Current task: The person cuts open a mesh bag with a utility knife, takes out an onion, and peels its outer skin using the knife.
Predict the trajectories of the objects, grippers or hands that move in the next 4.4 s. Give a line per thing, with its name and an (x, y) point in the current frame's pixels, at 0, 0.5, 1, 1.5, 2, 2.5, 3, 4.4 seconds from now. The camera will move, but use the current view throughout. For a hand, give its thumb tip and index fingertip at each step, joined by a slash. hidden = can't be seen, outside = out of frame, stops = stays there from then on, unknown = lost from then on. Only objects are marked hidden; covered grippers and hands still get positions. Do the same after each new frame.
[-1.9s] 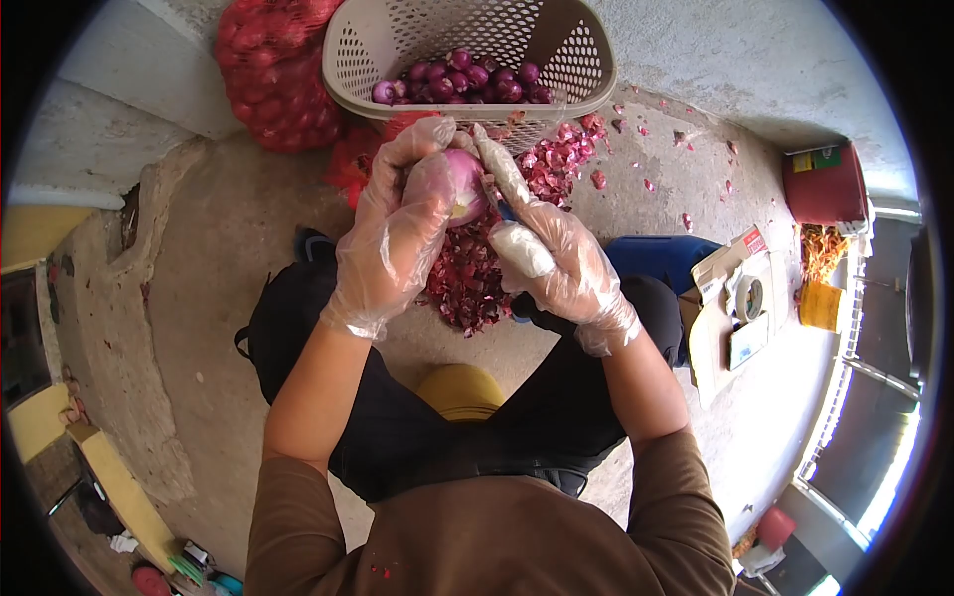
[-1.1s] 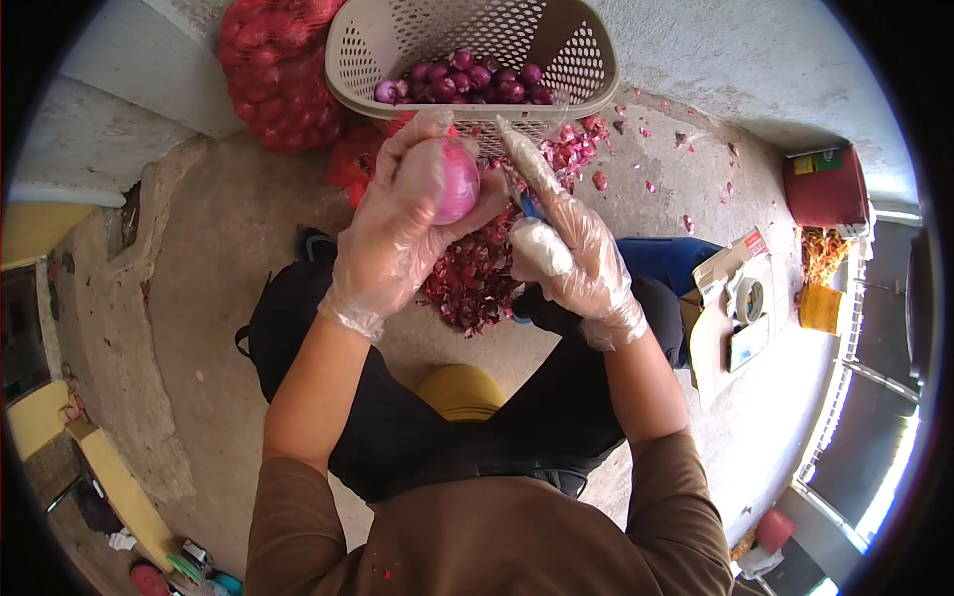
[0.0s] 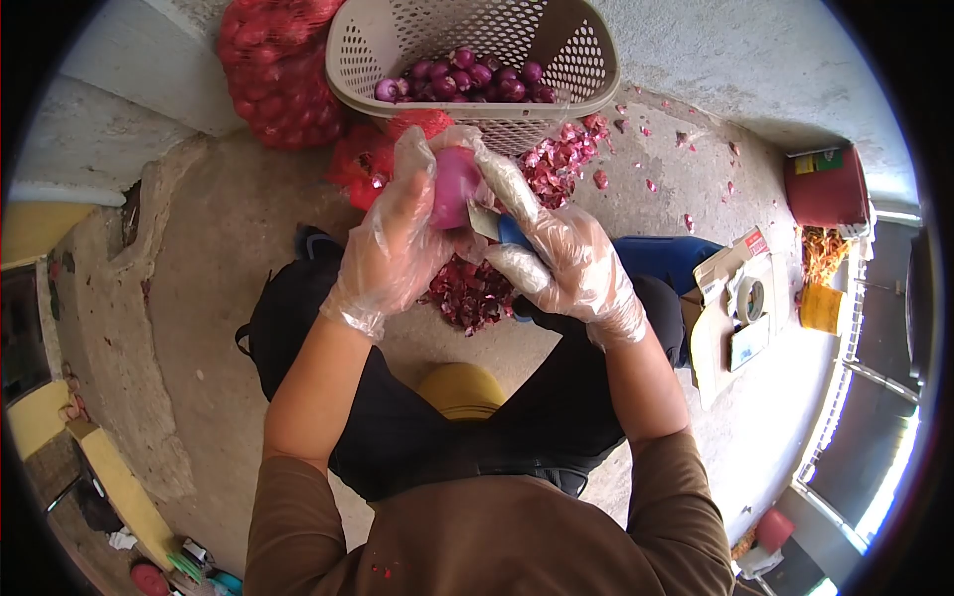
large red onion: (450, 188) (458, 194) (462, 197) (464, 201) (466, 199) (469, 204) stops
blue utility knife: (505, 228) (504, 223) (503, 225) (504, 222) (514, 225) (512, 213) (542, 193) (508, 226)
left hand: (403, 151)/(468, 134) (414, 154)/(473, 139) (428, 163)/(483, 144) (436, 166)/(487, 149) (417, 155)/(482, 146) (436, 171)/(492, 161) (437, 165)/(471, 153) (444, 172)/(490, 162)
right hand: (490, 256)/(482, 160) (493, 248)/(484, 158) (485, 259)/(484, 158) (489, 254)/(480, 161) (495, 254)/(508, 140) (502, 244)/(490, 166) (523, 221)/(521, 143) (493, 259)/(501, 149)

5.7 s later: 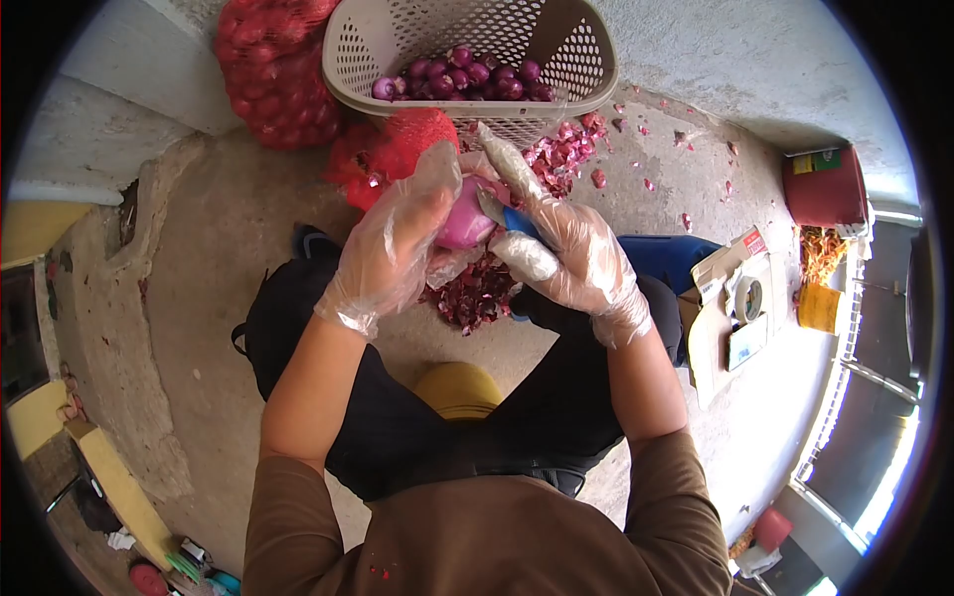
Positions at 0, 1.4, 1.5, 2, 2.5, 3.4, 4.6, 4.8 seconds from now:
blue utility knife: (511, 219) (503, 223) (505, 222) (527, 215) (511, 229) (512, 236) stops
left hand: (440, 174)/(477, 158) (445, 175)/(482, 155) (448, 176)/(488, 160) (427, 160)/(471, 156) (423, 164)/(466, 153) (417, 149)/(482, 183) (412, 151)/(471, 166) (413, 154)/(472, 158)
right hand: (495, 253)/(493, 146) (491, 255)/(478, 171) (492, 249)/(480, 167) (514, 246)/(514, 139) (505, 268)/(488, 171) (506, 281)/(488, 174) (492, 273)/(486, 162) (492, 273)/(486, 162)

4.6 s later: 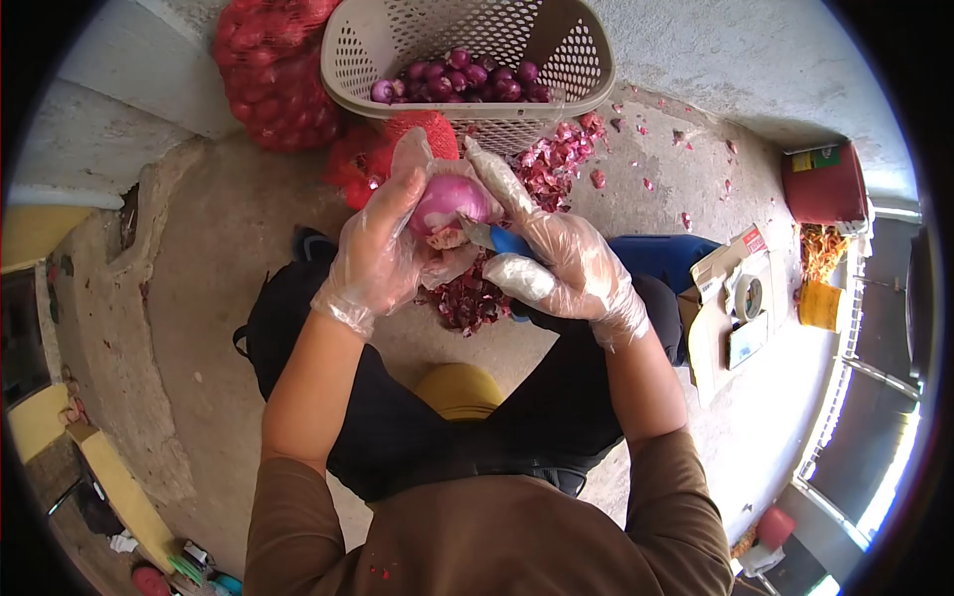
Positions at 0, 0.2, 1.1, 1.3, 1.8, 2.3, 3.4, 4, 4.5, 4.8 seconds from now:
large red onion: (450, 210) (452, 207) (455, 215) (448, 215) (449, 219) (449, 209) (448, 188) stops
blue utility knife: (501, 240) (502, 235) (525, 212) (520, 228) (503, 225) (531, 212) (504, 220) (481, 220) (485, 214) (486, 212)
left hand: (409, 154)/(467, 168) (409, 157)/(468, 160) (409, 164)/(471, 158) (403, 167)/(464, 161) (413, 183)/(459, 162) (394, 160)/(462, 154) (411, 149)/(458, 127) (420, 181)/(433, 121) (425, 185)/(434, 123) (415, 177)/(442, 125)
right hand: (489, 274)/(482, 164) (489, 273)/(482, 163) (508, 247)/(505, 147) (508, 264)/(497, 154) (500, 259)/(478, 215) (518, 244)/(504, 151) (491, 254)/(501, 143) (477, 247)/(490, 145) (482, 241)/(487, 147) (481, 236)/(478, 148)

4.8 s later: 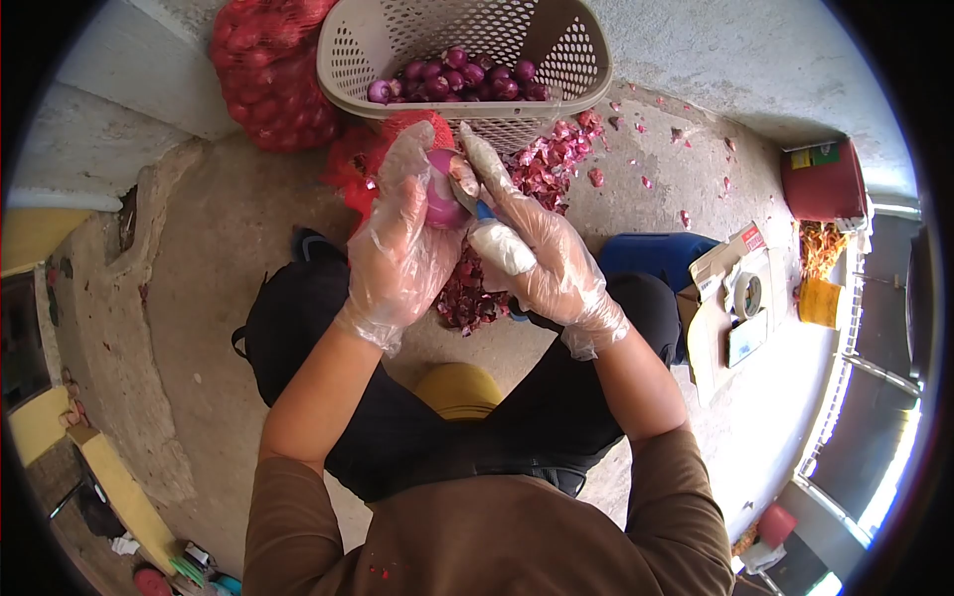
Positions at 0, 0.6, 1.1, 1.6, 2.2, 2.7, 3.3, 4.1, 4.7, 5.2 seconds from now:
large red onion: (446, 189) (445, 201) (441, 208) (441, 208) (442, 207) (438, 211) (432, 217) (421, 218) (425, 236) (423, 226)
blue utility knife: (481, 212) (483, 220) (484, 225) (486, 219) (496, 218) (493, 226) (499, 224) (505, 237) (489, 239) (507, 233)
left hand: (409, 176)/(436, 125) (390, 149)/(463, 140) (399, 149)/(455, 146) (407, 152)/(457, 152) (405, 155)/(454, 141) (399, 146)/(461, 141) (382, 147)/(480, 181) (368, 156)/(459, 171) (385, 153)/(462, 174) (376, 161)/(471, 187)
right hand: (476, 235)/(473, 147) (482, 244)/(476, 153) (479, 253)/(468, 166) (485, 245)/(472, 163) (495, 241)/(476, 157) (493, 255)/(470, 168) (506, 254)/(476, 184) (510, 256)/(481, 153) (499, 267)/(465, 186) (511, 260)/(479, 165)

